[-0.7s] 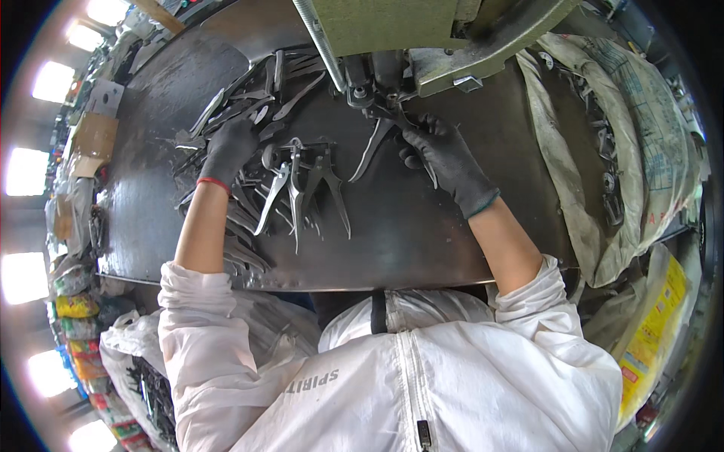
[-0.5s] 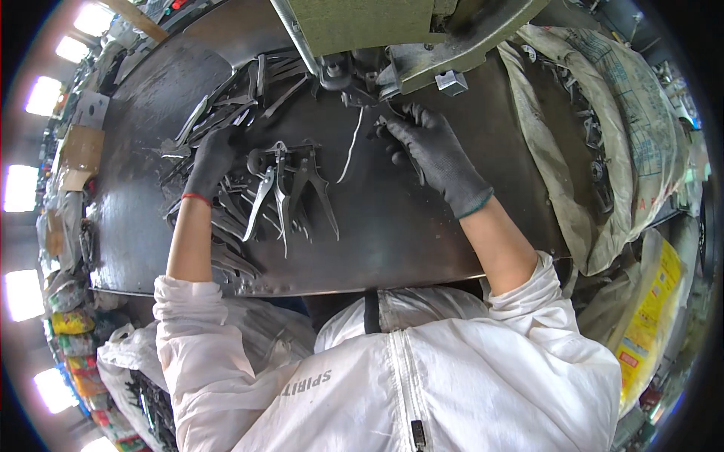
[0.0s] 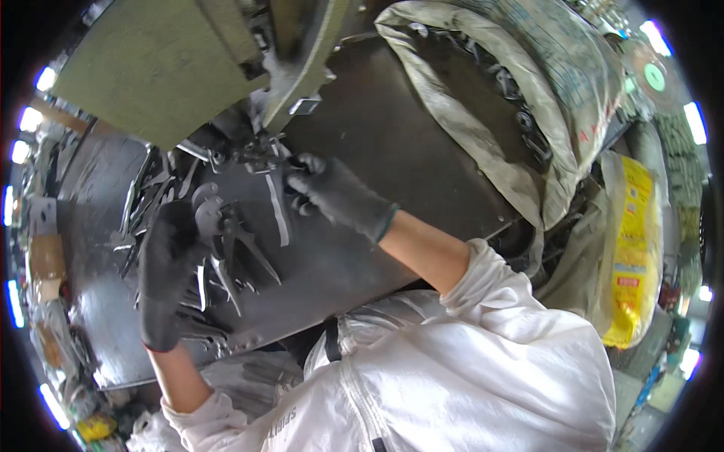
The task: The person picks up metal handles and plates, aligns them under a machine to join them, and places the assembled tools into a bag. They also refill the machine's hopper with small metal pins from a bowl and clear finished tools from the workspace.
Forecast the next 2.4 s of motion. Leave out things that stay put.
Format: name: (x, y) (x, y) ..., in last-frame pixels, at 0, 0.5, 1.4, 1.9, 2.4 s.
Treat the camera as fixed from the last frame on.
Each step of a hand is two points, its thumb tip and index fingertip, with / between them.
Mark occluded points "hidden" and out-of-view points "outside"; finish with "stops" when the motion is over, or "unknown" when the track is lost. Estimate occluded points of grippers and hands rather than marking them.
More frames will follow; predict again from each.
assembled metal plier tool: (271, 169) (250, 256) stops
curved metal handle: hidden (258, 203) (261, 199) (263, 177) (266, 194)
left hand: (208, 233)/(199, 213) (265, 222)/(262, 220) (254, 187)/(268, 185) (265, 172)/(277, 176) (163, 212)/(158, 195)
right hand: (290, 181)/(288, 179) (502, 115)/(491, 98) (299, 148)/(293, 144) (288, 164)/(285, 159) (292, 168)/(288, 168)

